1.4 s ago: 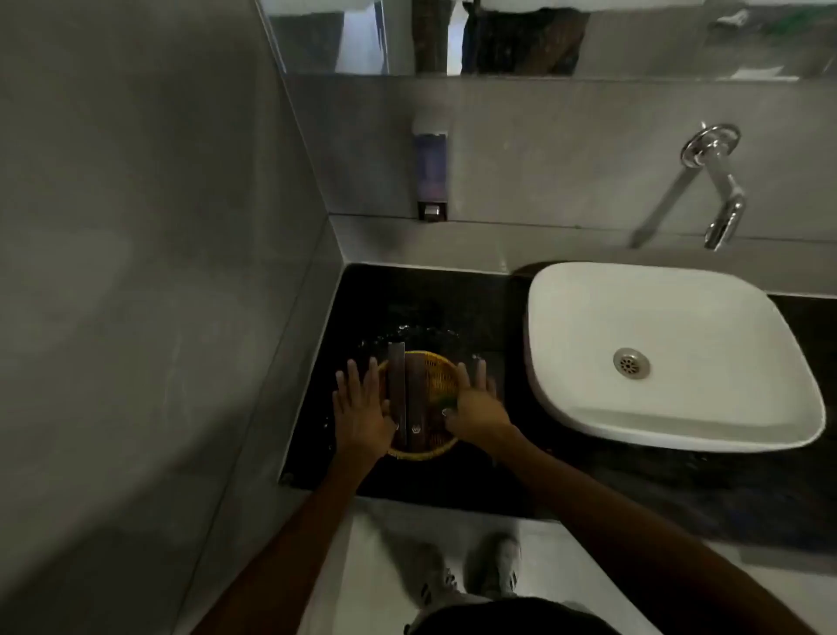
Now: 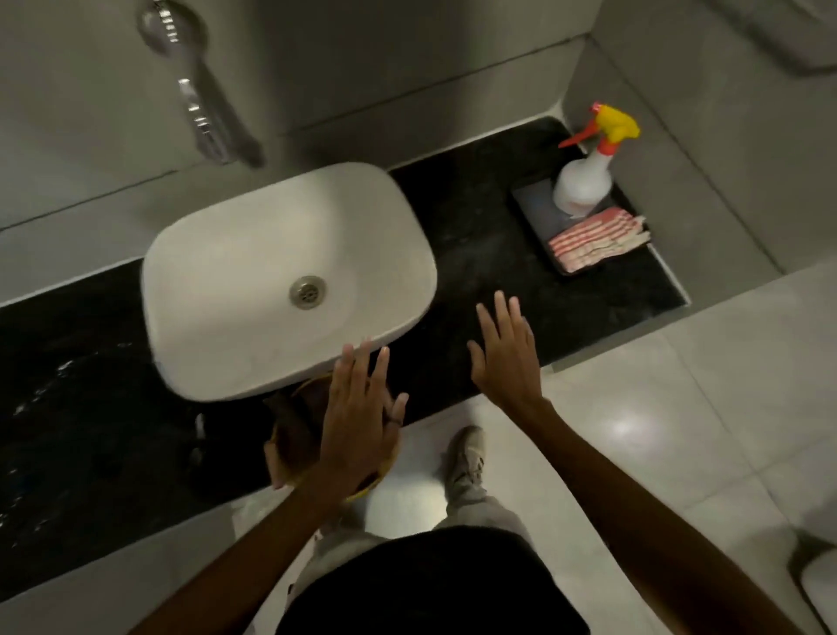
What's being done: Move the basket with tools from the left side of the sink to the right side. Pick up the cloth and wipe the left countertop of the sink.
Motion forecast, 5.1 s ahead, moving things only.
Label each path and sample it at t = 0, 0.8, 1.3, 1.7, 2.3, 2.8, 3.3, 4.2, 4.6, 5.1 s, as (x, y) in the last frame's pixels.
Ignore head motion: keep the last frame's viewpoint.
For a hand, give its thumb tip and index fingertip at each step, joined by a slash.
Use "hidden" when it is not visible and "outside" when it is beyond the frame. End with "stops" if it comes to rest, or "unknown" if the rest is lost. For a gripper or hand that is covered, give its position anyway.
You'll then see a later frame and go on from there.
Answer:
red and white checked cloth: (598, 240) (594, 235) (340, 256) (85, 497) (179, 462) (144, 401) (54, 360) outside outside (8, 439)
left hand: (401, 395)/(380, 353) (524, 301)/(513, 273) (329, 251)/(339, 241) (118, 467)/(131, 451) (128, 466)/(112, 438) (130, 465)/(118, 438) (134, 461)/(114, 435) (129, 462)/(115, 434) (123, 464)/(108, 437) (56, 415)/outside
right hand: (471, 345)/(482, 307) (591, 217)/(610, 226) (346, 238)/(352, 216) (110, 475)/(137, 467) (177, 441)/(239, 426) (154, 392)/(195, 365) (59, 367)/(82, 326) outside outside (105, 399)/(125, 360)

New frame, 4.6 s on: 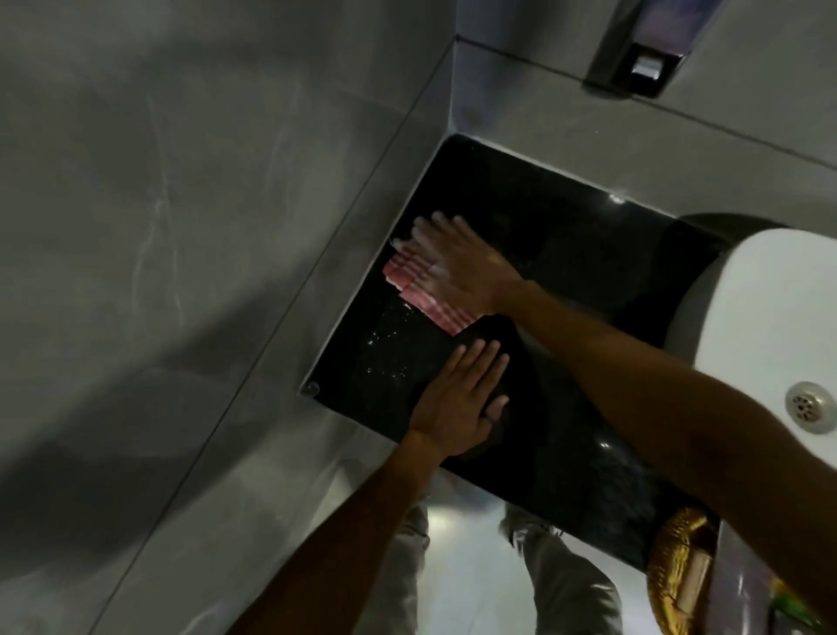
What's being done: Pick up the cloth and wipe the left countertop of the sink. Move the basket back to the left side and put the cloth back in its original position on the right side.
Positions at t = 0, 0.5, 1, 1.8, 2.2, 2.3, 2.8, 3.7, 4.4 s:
round wicker basket with toiletries: (732, 583) (732, 583) (732, 583) (732, 583) (732, 583) (732, 583) (732, 583) (513, 448) (474, 392)
red and white checked cloth: (434, 285) (442, 286) (382, 386) (378, 433) (490, 302) (498, 291) (512, 308) (512, 308) (508, 285)
left hand: (501, 397)/(500, 355) (478, 295)/(425, 247) (421, 391)/(376, 346) (325, 405)/(383, 400) (463, 284)/(467, 294) (462, 272)/(470, 275) (643, 531)/(639, 453) (469, 461)/(468, 397) (499, 289)/(457, 263)
right hand: (426, 272)/(422, 229) (526, 319)/(554, 293) (523, 322)/(553, 294) (432, 417)/(423, 412) (523, 313)/(519, 307) (534, 300)/(533, 296) (650, 531)/(679, 474) (613, 535)/(611, 506) (536, 286)/(545, 301)

